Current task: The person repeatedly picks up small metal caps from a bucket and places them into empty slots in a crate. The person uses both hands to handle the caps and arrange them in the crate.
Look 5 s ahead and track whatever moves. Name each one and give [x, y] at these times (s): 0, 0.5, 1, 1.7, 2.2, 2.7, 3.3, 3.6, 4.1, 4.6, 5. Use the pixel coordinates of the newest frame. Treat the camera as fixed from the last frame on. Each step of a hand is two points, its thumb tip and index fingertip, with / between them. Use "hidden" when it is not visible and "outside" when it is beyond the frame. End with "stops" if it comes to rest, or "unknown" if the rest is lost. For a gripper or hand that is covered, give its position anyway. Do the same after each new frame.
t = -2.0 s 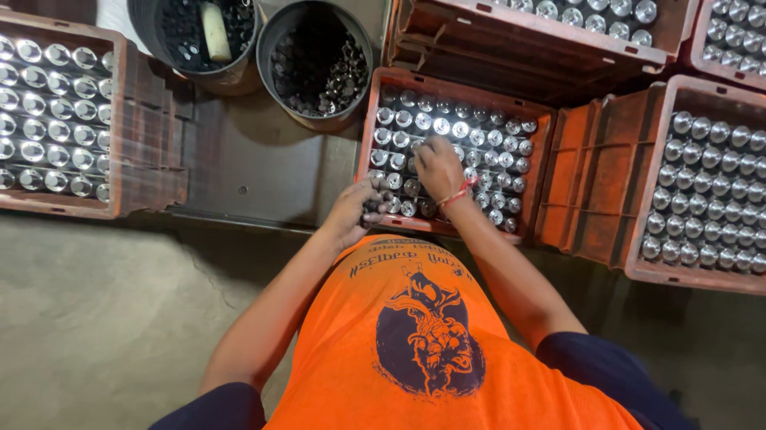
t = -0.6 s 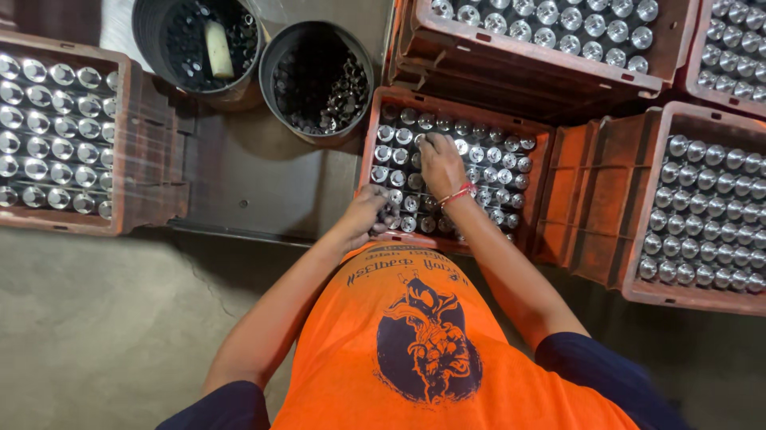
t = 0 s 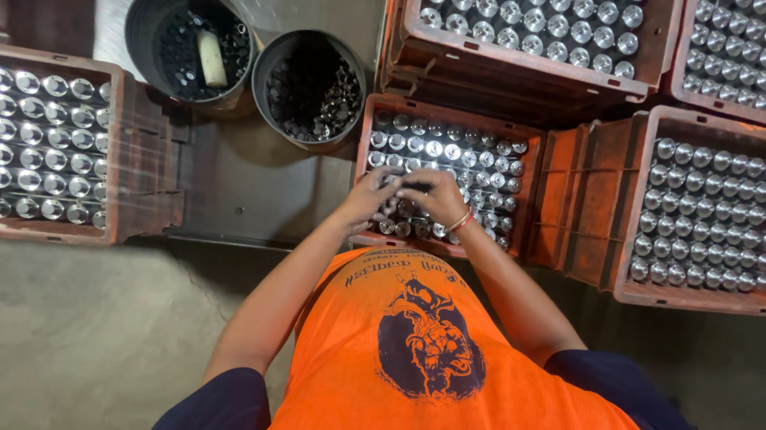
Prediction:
handful of small metal caps: [388, 201] [382, 211] [381, 199] [391, 201] [380, 234] [376, 217] [391, 202] [384, 218] [384, 203] [387, 235] [376, 222]
small metal cap: [394, 180] [415, 130] hidden hidden hidden hidden hidden hidden hidden hidden hidden
small metal cap: hidden hidden [381, 173] [433, 145] [432, 127] hidden hidden hidden hidden hidden hidden
small metal cap: hidden hidden hidden hidden hidden hidden [431, 183] [429, 148] hidden hidden hidden
small metal cap: hidden hidden hidden hidden hidden hidden hidden hidden hidden [397, 222] [435, 177]
left hand: [400, 181]/[402, 174] [383, 197]/[384, 194] [380, 165]/[384, 175] [390, 183]/[396, 188] [386, 223]/[391, 221] [382, 197]/[387, 203] [400, 203]/[396, 200] [389, 209]/[396, 201] [395, 199]/[393, 182] [395, 236]/[411, 217] [385, 197]/[390, 204]
right hand: [398, 192]/[395, 178] [415, 127]/[415, 120] [387, 195]/[389, 173] [427, 143]/[428, 131] [430, 122]/[432, 119] [436, 140]/[432, 134] [419, 183]/[422, 180] [430, 150]/[430, 146] [406, 201]/[409, 176] [405, 246]/[400, 225] [433, 176]/[437, 172]

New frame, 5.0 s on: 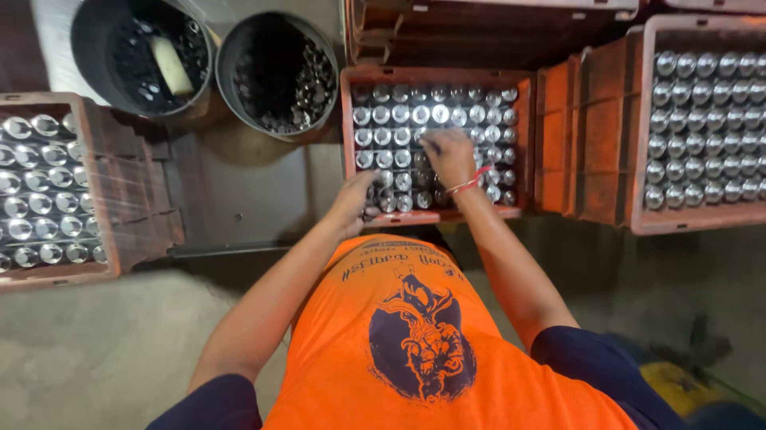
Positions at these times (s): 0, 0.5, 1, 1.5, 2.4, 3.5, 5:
handful of small metal caps: [373, 199] [374, 206] [390, 187] [397, 195] [363, 213] [369, 206] [360, 228]
small metal cap: hidden hidden hidden hidden hidden [386, 204] [393, 180]
left hand: [377, 172]/[384, 178] [372, 182]/[381, 186] [389, 161]/[394, 169] [399, 172]/[405, 175] [365, 197]/[372, 198] [390, 203]/[387, 209] [370, 211]/[374, 214]
right hand: [422, 140]/[425, 135] [421, 148]/[415, 137] [416, 167]/[412, 144] [416, 174]/[418, 158] [427, 160]/[422, 160] [386, 211]/[385, 195] [398, 178]/[398, 174]

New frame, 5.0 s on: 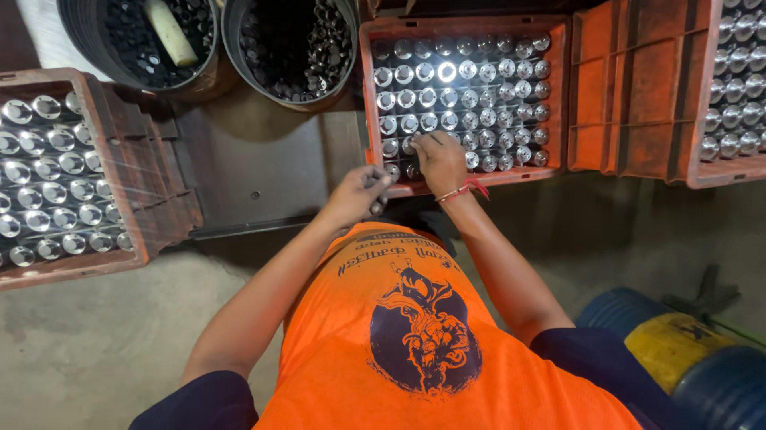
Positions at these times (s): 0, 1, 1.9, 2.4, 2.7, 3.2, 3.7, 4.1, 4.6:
handful of small metal caps: [378, 197] [386, 209] [388, 204] [375, 225] [368, 228] [368, 215] [376, 208] [368, 211] [366, 213]
left hand: [388, 179]/[392, 182] [396, 190]/[403, 196] [392, 192]/[397, 175] [382, 204]/[392, 202] [370, 219]/[379, 210] [370, 196]/[382, 199] [383, 190]/[393, 171] [379, 190]/[381, 202] [373, 192]/[378, 205]
right hand: [415, 143]/[416, 138] [427, 165]/[427, 161] [418, 176]/[411, 158] [402, 184]/[400, 165] [396, 177]/[391, 171] [398, 169]/[398, 169] [395, 194]/[391, 182] [426, 166]/[426, 165] [411, 173]/[411, 175]

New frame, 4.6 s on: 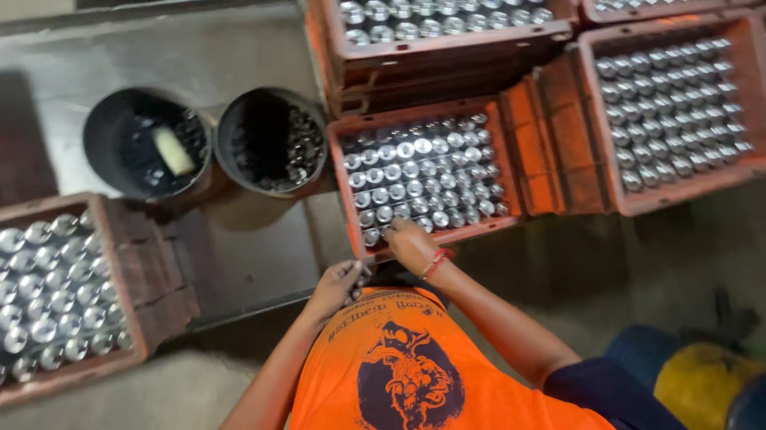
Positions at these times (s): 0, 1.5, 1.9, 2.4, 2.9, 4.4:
handful of small metal caps: [356, 284] [362, 286] [361, 287] [364, 284] [367, 267] [391, 233]
left hand: [360, 263]/[366, 275] [364, 279]/[373, 275] [363, 276]/[371, 274] [369, 274]/[375, 272] [379, 250]/[377, 250] [389, 215]/[400, 210]
right hand: [392, 240]/[393, 242] [406, 224]/[407, 220] [406, 235]/[410, 227] [408, 235]/[405, 234] [406, 228]/[406, 229] [416, 131]/[420, 126]

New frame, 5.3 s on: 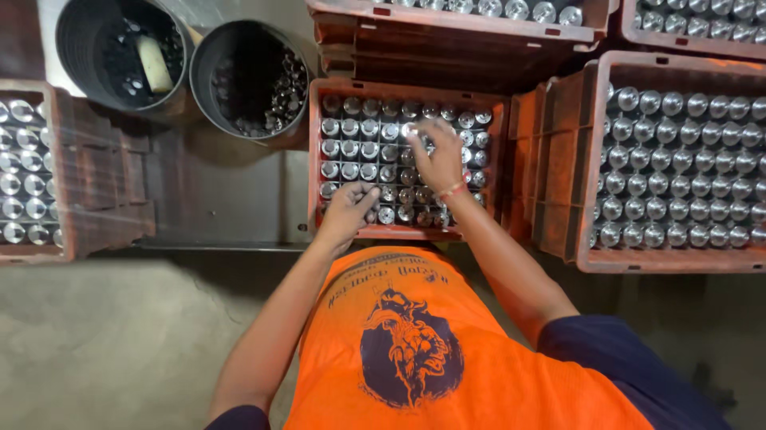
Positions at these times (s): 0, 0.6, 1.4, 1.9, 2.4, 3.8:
handful of small metal caps: [367, 205] [373, 195] [391, 195] [373, 211] stops
left hand: [378, 189]/[380, 194] [379, 188]/[387, 181] [404, 188]/[406, 171] [383, 206]/[391, 201] [373, 183]/[383, 175] [383, 189]/[390, 189]
right hand: [404, 140]/[403, 134] [420, 124]/[423, 118] [404, 194]/[402, 180] [413, 157]/[417, 156] [419, 195]/[420, 160] [421, 174]/[424, 163]

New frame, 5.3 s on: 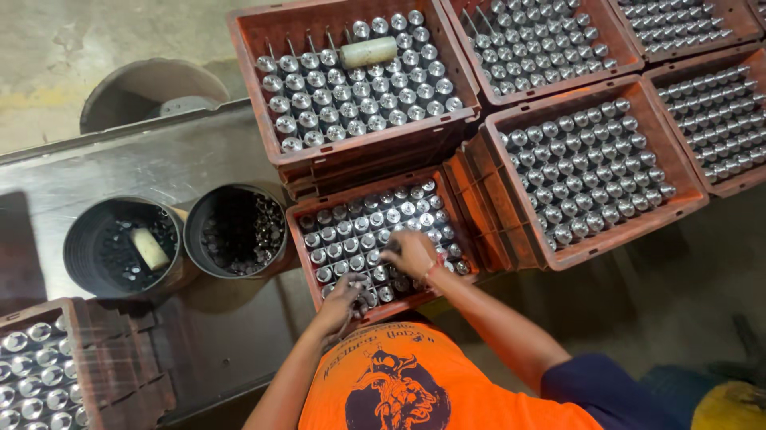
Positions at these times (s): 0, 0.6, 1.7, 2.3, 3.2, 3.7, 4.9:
handful of small metal caps: [357, 299] [364, 312] [359, 292] [373, 282] [368, 289] [363, 285] hidden
small metal cap: hidden hidden hidden hidden [372, 279] [411, 230] hidden
left hand: [360, 285]/[366, 281] [371, 304]/[379, 297] [359, 277]/[362, 272] [373, 268]/[375, 265] [370, 285]/[368, 278] [363, 286]/[369, 272] [318, 268]/[316, 259]
right hand: [378, 257]/[391, 250] [397, 262]/[401, 255] [388, 210]/[378, 203] [384, 266]/[381, 259] [378, 281]/[380, 273] [407, 225]/[411, 225] [411, 260]/[411, 254]

